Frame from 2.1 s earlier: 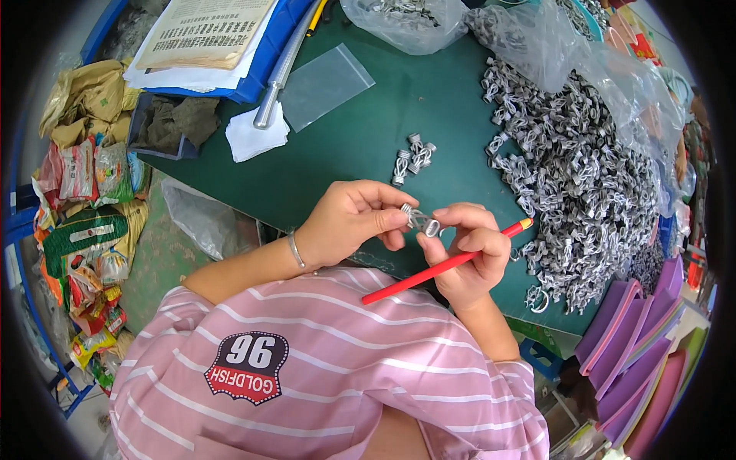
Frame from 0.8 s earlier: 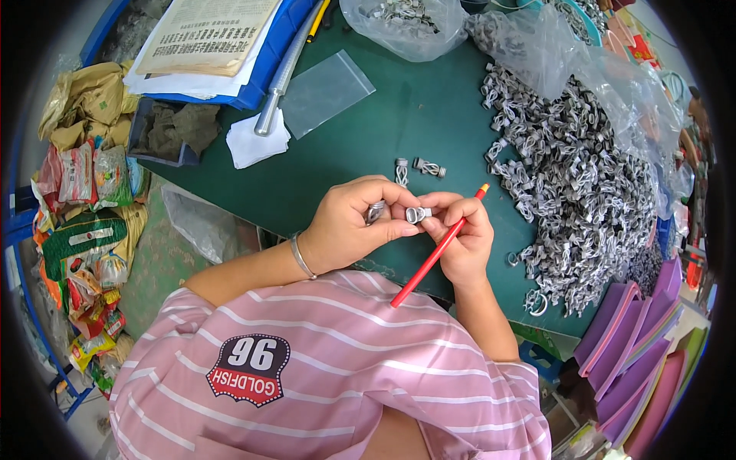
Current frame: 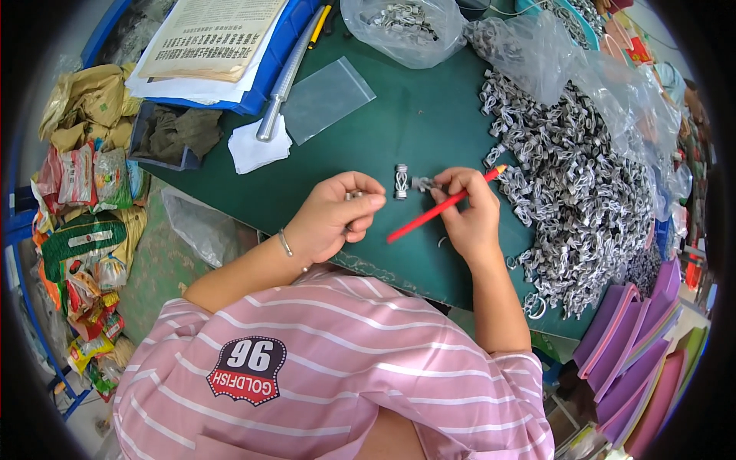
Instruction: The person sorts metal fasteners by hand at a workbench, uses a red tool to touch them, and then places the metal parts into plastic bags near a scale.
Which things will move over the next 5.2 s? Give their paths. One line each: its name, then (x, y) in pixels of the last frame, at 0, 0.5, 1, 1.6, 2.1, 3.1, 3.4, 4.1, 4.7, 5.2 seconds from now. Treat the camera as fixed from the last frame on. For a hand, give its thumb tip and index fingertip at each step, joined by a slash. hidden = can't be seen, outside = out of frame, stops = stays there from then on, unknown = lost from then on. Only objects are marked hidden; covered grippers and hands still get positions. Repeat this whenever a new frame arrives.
red pencil: (445, 205) (441, 250) (443, 257) (431, 250) (428, 259) (413, 228) (409, 219) (454, 233) (451, 253) (505, 200)
openwork metal fastener: (425, 184) (405, 219) (420, 219) (412, 227) (413, 228) hidden hidden hidden hidden hidden
openwork metal fastener: (400, 182) (400, 182) (400, 182) (400, 182) (400, 182) (400, 182) (400, 181) (406, 196) (418, 214) (386, 238)
left hand: (375, 191)/(382, 190) (402, 229)/(403, 208) (397, 222)/(402, 208) (404, 235)/(407, 219) (406, 238)/(404, 221) (393, 207)/(392, 207) (360, 176)/(363, 168) (392, 209)/(394, 186) (402, 223)/(412, 205) (390, 215)/(412, 217)
right hand: (438, 191)/(455, 192) (425, 222)/(442, 220) (422, 237)/(456, 233) (416, 234)/(445, 230) (415, 241)/(441, 237) (660, 200)/(660, 203) (406, 213)/(418, 205) (431, 191)/(450, 198) (429, 228)/(462, 224) (506, 185)/(518, 181)

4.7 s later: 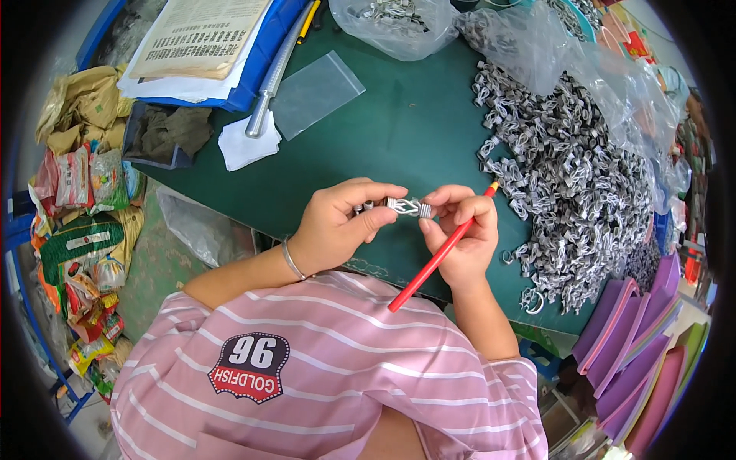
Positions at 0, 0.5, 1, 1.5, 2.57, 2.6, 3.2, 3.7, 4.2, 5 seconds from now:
red pencil: (444, 247) (501, 193) (446, 182) (491, 236) (475, 243) (473, 243) (464, 274) (463, 281) (461, 278) (492, 236)
openwork metal fastener: (408, 208) (376, 233) hidden hidden hidden hidden hidden hidden hidden hidden
openwork metal fastener: hidden hidden hidden hidden (459, 219) (460, 221) (444, 241) (444, 239) (439, 235) (396, 207)
left hand: (392, 218)/(403, 199) (381, 209)/(404, 211) (377, 196)/(387, 197) (387, 206)/(395, 202) (257, 268)/(252, 269) (265, 266)/(260, 266) (436, 242)/(444, 229) (427, 218)/(430, 226) (419, 223)/(417, 240) (416, 217)/(415, 216)
right hand: (421, 222)/(455, 218) (501, 178)/(513, 173) (452, 162)/(463, 149) (492, 225)/(503, 218) (470, 227)/(485, 230) (469, 228)/(484, 231) (453, 244)/(473, 247) (446, 253)/(484, 262) (455, 247)/(477, 252) (494, 210)/(504, 222)

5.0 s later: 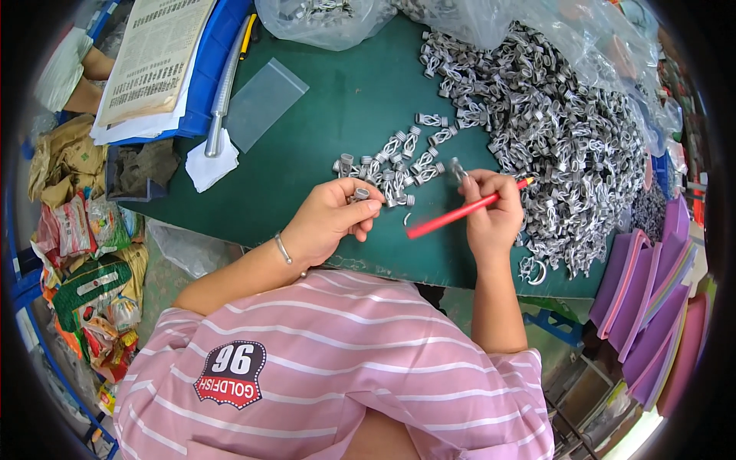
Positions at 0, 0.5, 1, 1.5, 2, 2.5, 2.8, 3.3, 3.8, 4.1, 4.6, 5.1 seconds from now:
red pencil: (469, 208) (433, 251) (433, 232) (425, 211) (452, 205) (440, 230) (418, 240) (426, 252) (426, 204) (430, 241) (419, 253) (423, 222)
openwork metal fastener: (360, 197) (373, 206) hidden hidden hidden hidden hidden hidden hidden hidden hidden hidden
openwork metal fastener: (460, 174) (408, 213) (341, 215) (346, 203) hidden hidden hidden hidden hidden hidden hidden hidden
openwork metal fastener: hidden hidden hidden hidden (437, 181) (393, 197) (380, 216) (396, 218) (345, 205) (346, 197) (347, 205) hidden
openwork metal fastener: hidden hidden hidden hidden hidden hidden hidden hidden (415, 175) (393, 202) (395, 217) (327, 204)
left hand: (380, 203)/(382, 202) (393, 220)/(398, 202) (358, 200)/(368, 199) (371, 208)/(371, 205) (211, 198)/(225, 223) (241, 267)/(239, 263) (354, 234)/(360, 207) (375, 216)/(383, 209) (372, 212)/(364, 211) (377, 209)/(379, 200) (375, 210)/(386, 203) (347, 194)/(350, 194)
right hand: (467, 181)/(480, 191) (414, 228)/(446, 227) (411, 206)/(438, 212) (411, 198)/(433, 196) (438, 183)/(457, 186) (414, 202)/(436, 195) (401, 223)/(428, 213) (402, 234)/(443, 228) (422, 185)/(439, 190) (415, 206)/(435, 207) (399, 232)/(439, 231) (415, 208)/(429, 209)

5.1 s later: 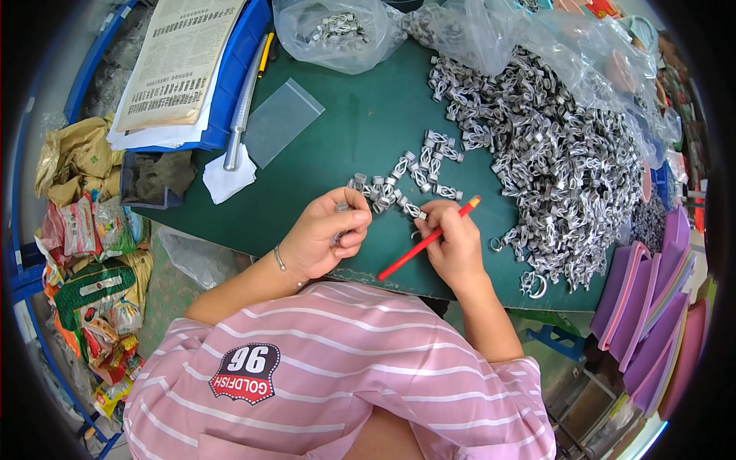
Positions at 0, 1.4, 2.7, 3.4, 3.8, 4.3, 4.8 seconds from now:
red pencil: (429, 239) (419, 246) (447, 258) (438, 263) (437, 223) (443, 245) (437, 254)
openwork metal fastener: (412, 208) (387, 230) (422, 229) (410, 230) (358, 241) hidden hidden
openwork metal fastener: hidden hidden (418, 179) (418, 179) (418, 179) (403, 205) (404, 225)
left hand: (360, 212)/(362, 212) (381, 231)/(382, 222) (402, 234)/(408, 227) (394, 232)/(400, 218) (380, 220)/(392, 214) (390, 217)/(393, 205) (393, 240)/(400, 217)
right hand: (421, 225)/(435, 226) (399, 226)/(425, 226) (424, 236)/(454, 239) (415, 245)/(451, 238) (427, 203)/(449, 212) (423, 214)/(445, 220) (418, 231)/(445, 228)

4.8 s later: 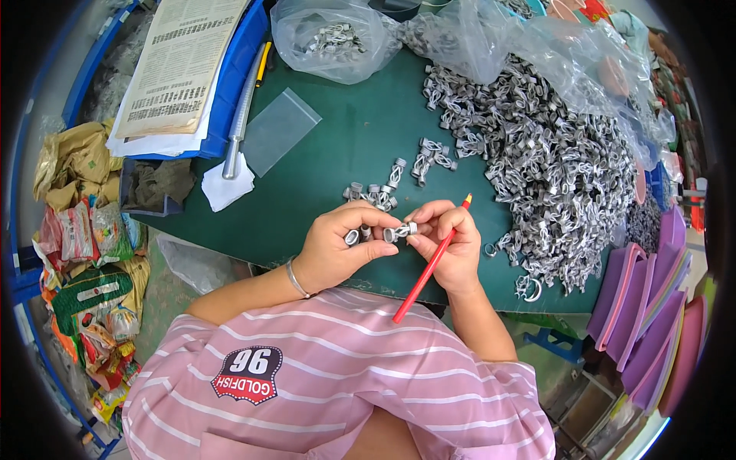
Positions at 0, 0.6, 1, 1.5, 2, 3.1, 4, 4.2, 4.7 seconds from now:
red pencil: (432, 260) (414, 207) (404, 193) (430, 247) (424, 265) (425, 229) (420, 269) (418, 242) (418, 263)
openwork metal fastener: (400, 232) (340, 234) hidden hidden hidden hidden hidden hidden hidden
openwork metal fastener: (396, 174) (396, 174) (398, 177) (390, 217) (398, 227) hidden hidden hidden hidden
openwork metal fastener: hidden hidden hidden hidden hidden (404, 205) (393, 230) (343, 223) (353, 224)
openwork metal fastener: hidden hidden hidden hidden hidden (386, 214) (386, 214) (386, 214) (391, 229)
left hand: (389, 246)/(396, 224) (349, 207)/(357, 203) (357, 209)/(354, 208) (376, 228)/(380, 214) (377, 230)/(387, 216) (261, 282)/(265, 284) (373, 229)/(378, 219) (340, 204)/(350, 197) (377, 234)/(380, 218)
right hand: (413, 238)/(440, 234) (411, 185)/(428, 190) (405, 187)/(417, 180) (416, 209)/(435, 208) (405, 241)/(437, 235) (418, 213)/(436, 212) (403, 246)/(435, 243) (406, 228)/(427, 229) (402, 234)/(420, 234)

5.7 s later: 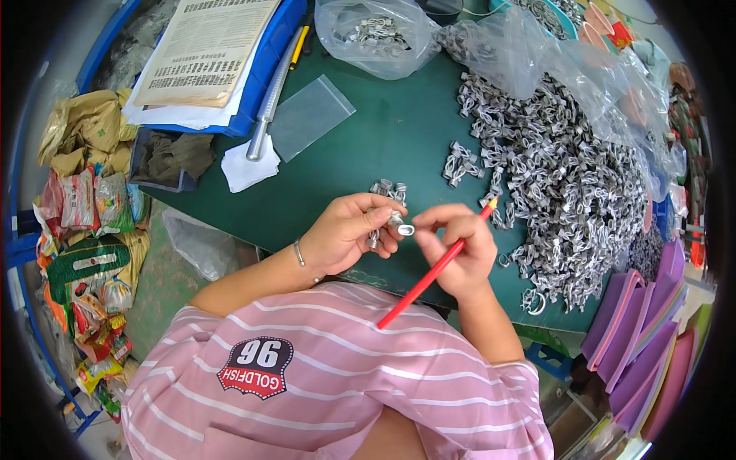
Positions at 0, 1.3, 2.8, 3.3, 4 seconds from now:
red pencil: (437, 266) (436, 257) (447, 261) (437, 281) (425, 217)
openwork metal fastener: (399, 224) (372, 230) hidden hidden hidden
openwork metal fastener: hidden (413, 231) (373, 225) hidden hidden
openwork metal fastener: hidden hidden (407, 229) (395, 239) hidden
left hand: (381, 206)/(399, 210) (401, 243)/(407, 221) (398, 232)/(402, 217) (376, 225)/(386, 220) (234, 253)/(239, 255)
right hand: (421, 226)/(445, 237) (425, 232)/(448, 230) (425, 224)/(442, 226) (411, 252)/(447, 248) (422, 204)/(434, 204)

